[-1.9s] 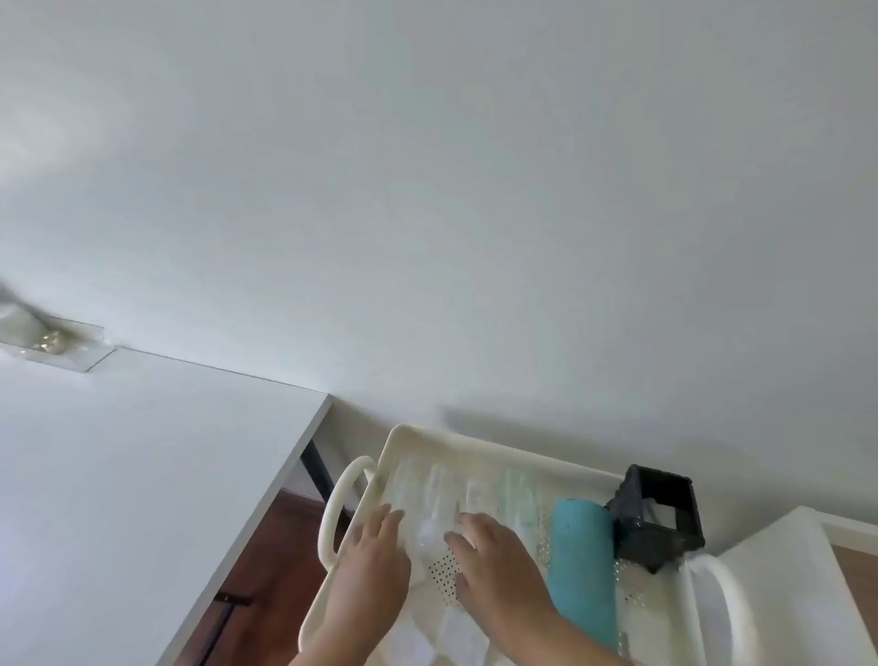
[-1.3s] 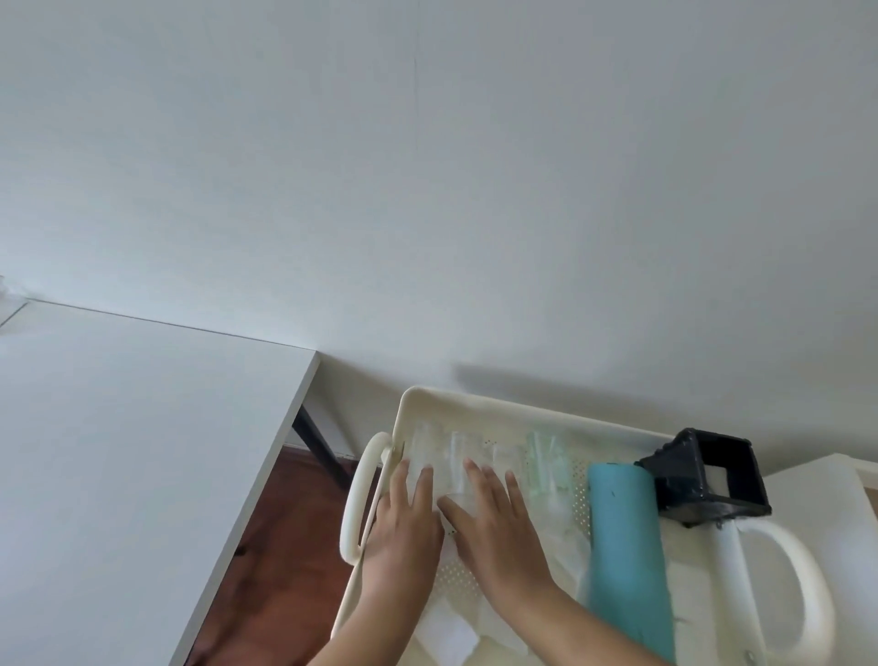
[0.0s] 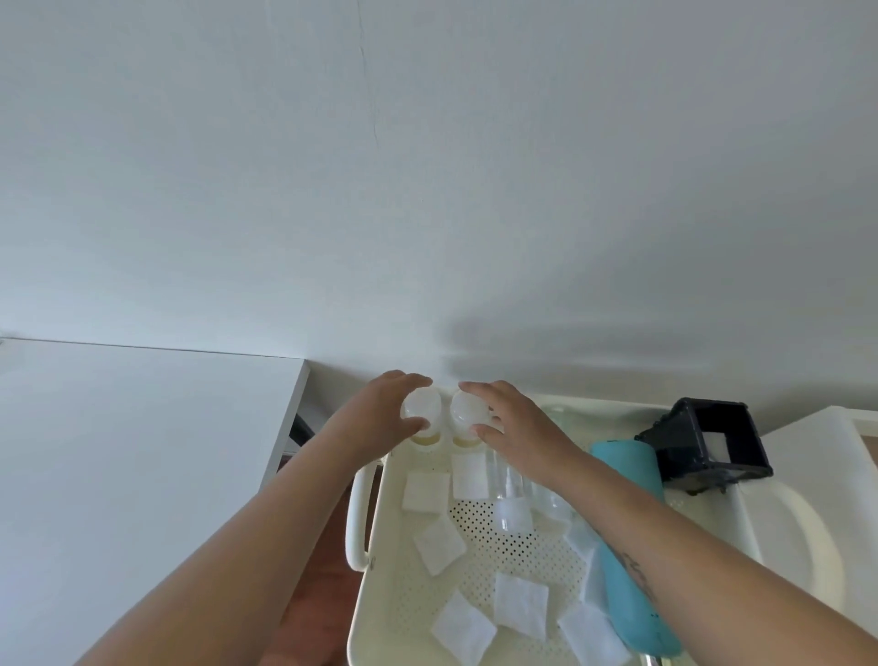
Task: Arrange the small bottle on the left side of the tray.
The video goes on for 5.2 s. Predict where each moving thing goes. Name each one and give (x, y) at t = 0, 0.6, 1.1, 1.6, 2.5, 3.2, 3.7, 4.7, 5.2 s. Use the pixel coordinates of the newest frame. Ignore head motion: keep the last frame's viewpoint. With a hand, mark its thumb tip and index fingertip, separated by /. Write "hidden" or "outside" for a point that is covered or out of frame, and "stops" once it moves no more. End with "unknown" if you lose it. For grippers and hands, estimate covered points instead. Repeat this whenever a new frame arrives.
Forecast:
small clear bottle with white cap: (510, 497) (510, 497) (510, 497) (510, 497) (524, 438) (528, 424) (523, 424) stops
small greenish bottle with white cap: (551, 501) (551, 501) (551, 501) (551, 501) (592, 455) (579, 431) (569, 430) (587, 438) (587, 438)
left hand: (428, 418)/(431, 376) (428, 416)/(428, 375) (466, 428)/(459, 389) (515, 549)/(531, 500) (518, 520)/(525, 466) (518, 429)/(527, 383) (511, 425)/(524, 383) (573, 467)/(581, 419) (575, 456)/(581, 405)
right hand: (473, 425)/(459, 385) (468, 429)/(461, 386) (527, 439)/(528, 406) (557, 513)/(557, 463) (574, 479)/(571, 451) (555, 429)/(562, 385) (561, 431)/(550, 387) (617, 508)/(612, 467) (612, 604)/(657, 546)

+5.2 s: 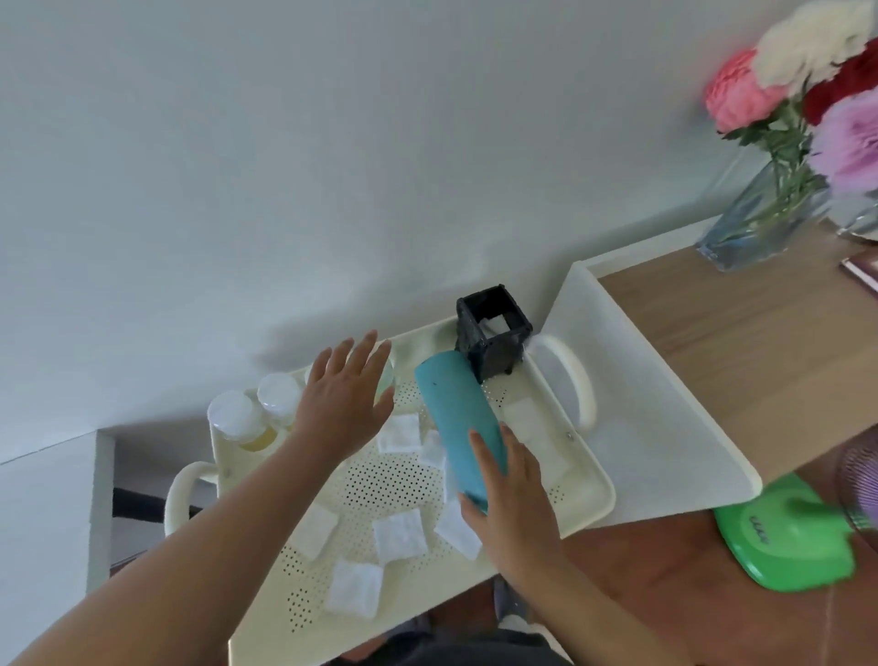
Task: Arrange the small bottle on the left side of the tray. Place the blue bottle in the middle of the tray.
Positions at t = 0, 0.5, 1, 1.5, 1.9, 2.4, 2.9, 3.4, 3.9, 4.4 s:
large blue bottle with gold cap: (461, 424) (460, 423) (469, 398) (452, 358) (432, 339) (423, 339) stops
left hand: (390, 389)/(381, 343) (403, 415)/(405, 362) (463, 430)/(467, 363) (447, 392)/(429, 333) (386, 379)/(375, 334) (377, 380)/(370, 337) (379, 380)/(371, 336) (335, 430)/(324, 407) (282, 488)/(272, 470) (279, 494)/(278, 482)
right hand: (461, 490)/(475, 426) (470, 492)/(480, 424) (471, 440)/(485, 387) (456, 372)/(453, 325) (424, 322)/(418, 285) (407, 345)/(410, 269) (410, 343)/(411, 282) (431, 428)/(432, 414) (353, 456)/(344, 450) (363, 460)/(357, 464)

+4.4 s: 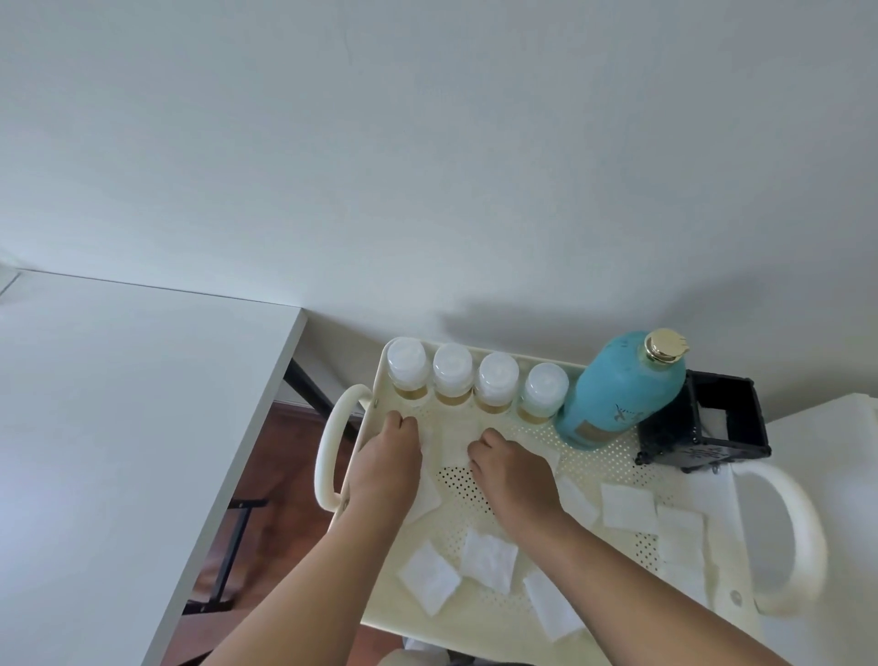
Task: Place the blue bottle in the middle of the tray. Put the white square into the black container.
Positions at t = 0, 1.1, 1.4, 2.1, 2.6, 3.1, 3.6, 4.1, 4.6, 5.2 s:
white square cotton pad: (458, 444) (472, 486) (490, 494) (751, 424) (733, 411) (722, 421) (723, 418) (749, 421) hidden hidden
white square cotton pad: (423, 442) (432, 449) (436, 455) (595, 488) (654, 502) (684, 507) (694, 488) (713, 467) (728, 413) (732, 409)
left hand: (405, 446)/(408, 435) (433, 445)/(427, 444) (439, 443)/(431, 444) (576, 471)/(571, 474) (619, 484)/(616, 486) (645, 485)/(645, 489) (659, 469)/(656, 470) (671, 461)/(661, 453) (468, 463)/(466, 462) (403, 482)/(407, 467)
right hand: (488, 464)/(480, 464) (484, 474)/(484, 469) (498, 488)/(508, 487) (769, 403)/(759, 397) (739, 386)/(742, 389) (758, 409)/(742, 401) (713, 423)/(706, 441) (713, 450)/(711, 452) (737, 397)/(731, 405) (732, 429)/(723, 428)

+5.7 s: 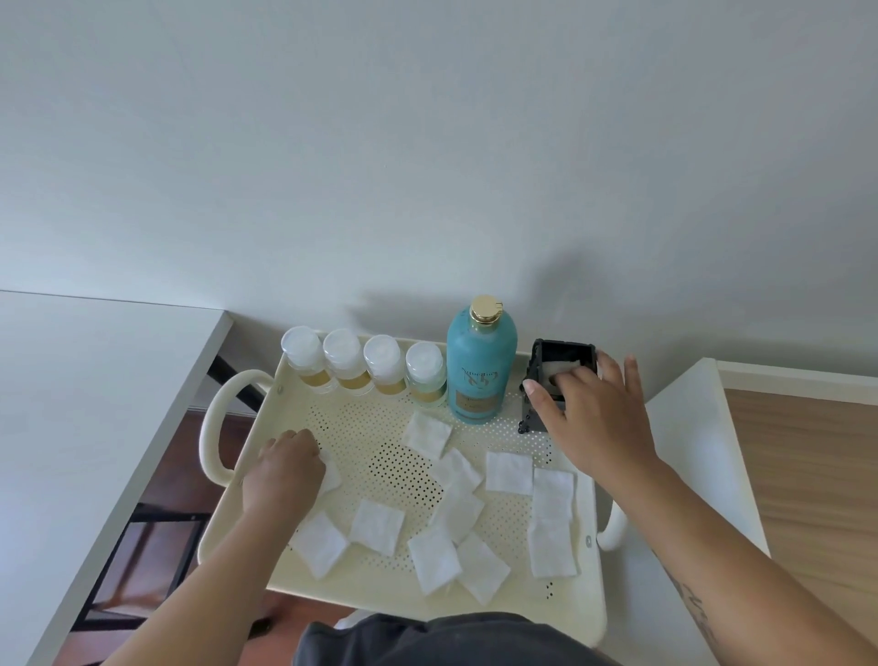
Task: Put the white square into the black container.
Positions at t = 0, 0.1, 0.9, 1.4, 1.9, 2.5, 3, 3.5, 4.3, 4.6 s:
white square cotton pad: (328, 472) (336, 469) (503, 423) (565, 368) (556, 374) (558, 376) (567, 376) (567, 376) hidden hidden
white square cotton pad: (427, 435) (427, 435) (427, 435) (427, 435) (432, 438) (443, 427) (486, 416) (528, 415) (562, 375) (563, 373)
left hand: (303, 455)/(313, 459) (324, 448)/(328, 448) (471, 421)/(475, 417) (437, 430)/(422, 409) (417, 420)/(406, 409) (424, 421)/(423, 420) (464, 425)/(461, 425) (498, 434)/(491, 426) (443, 449)/(435, 434) (436, 451)/(438, 445)
right hand: (535, 384)/(556, 396) (540, 381)/(562, 389) (515, 415)/(521, 425) (585, 353)/(585, 367) (577, 374)/(574, 373) (540, 387)/(563, 402) (530, 434)/(532, 425) (549, 410)/(550, 411) (574, 365)/(573, 371) (585, 375)/(582, 372)

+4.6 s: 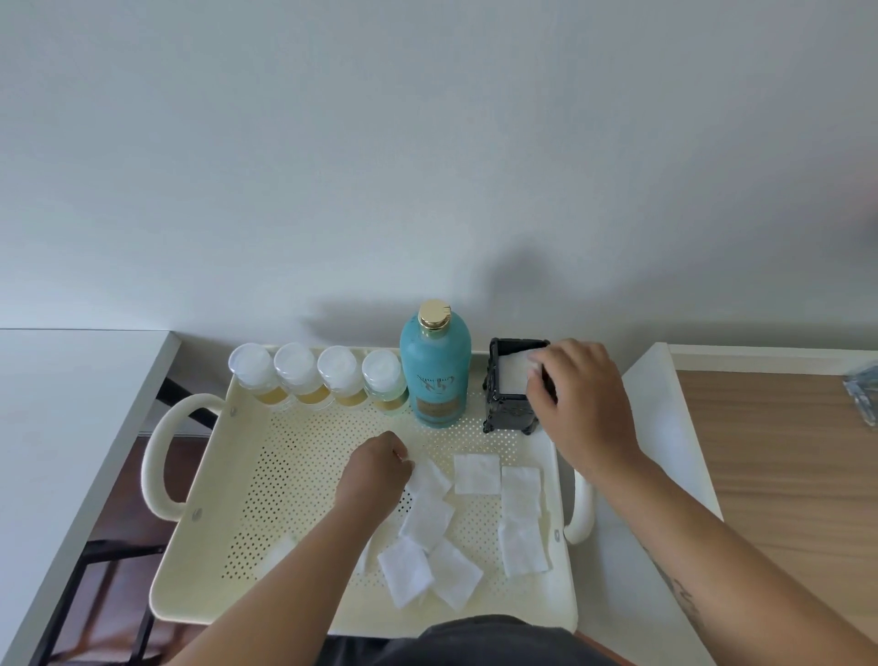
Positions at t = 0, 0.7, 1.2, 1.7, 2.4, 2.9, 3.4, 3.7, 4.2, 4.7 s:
white square cotton pad: (428, 478) (432, 477) (438, 437) (466, 433) (469, 406) (518, 363) stops
white square cotton pad: (427, 520) (427, 520) (428, 457) (467, 456) (474, 453) (453, 430) (454, 423) (456, 419) (453, 412) (457, 406)
left hand: (402, 459)/(403, 453) (414, 464)/(414, 463) (421, 427)/(416, 423) (454, 423)/(452, 414) (458, 454)/(453, 457) (438, 440)/(435, 445) (441, 431)/(439, 436) (443, 429)/(446, 433) (445, 422)/(444, 428) (417, 444)/(413, 443)
right hand: (540, 372)/(537, 368) (510, 381)/(530, 399) (523, 384)/(522, 392) (470, 426)/(474, 426) (488, 401)/(491, 411) (536, 357)/(533, 365) (527, 374)/(526, 368) (499, 388)/(522, 403) (467, 411)/(478, 396) (478, 394)/(478, 397)

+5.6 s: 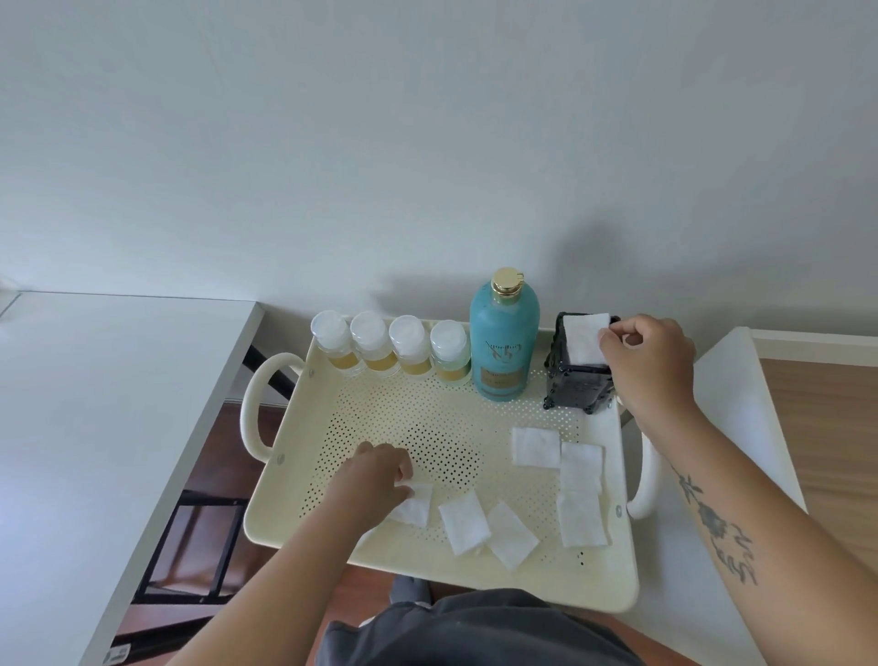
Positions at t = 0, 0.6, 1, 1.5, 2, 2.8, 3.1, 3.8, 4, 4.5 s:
white square cotton pad: (412, 504) (433, 464) (461, 414) (483, 392) (468, 396) (475, 384) (555, 336) (583, 338) stops
white square cotton pad: (361, 519) (361, 519) (361, 519) (361, 519) (361, 519) (379, 501) (441, 438) (497, 388) (502, 382) (518, 369)
left hand: (414, 485)/(412, 472) (425, 452)/(421, 448) (450, 405)/(445, 408) (469, 391)/(458, 391) (413, 445)/(405, 443) (385, 486)/(377, 481) (442, 425)/(442, 419) (479, 383)/(485, 385) (483, 379)/(483, 385) (499, 374)/(496, 369)
right hand: (609, 331)/(605, 337) (578, 354)/(591, 371) (571, 351)/(591, 370) (496, 390)/(503, 387) (489, 385)/(490, 388) (496, 374)/(498, 377) (579, 323)/(576, 324) (592, 351)/(589, 350) (577, 360)/(591, 373) (576, 357)/(589, 373)

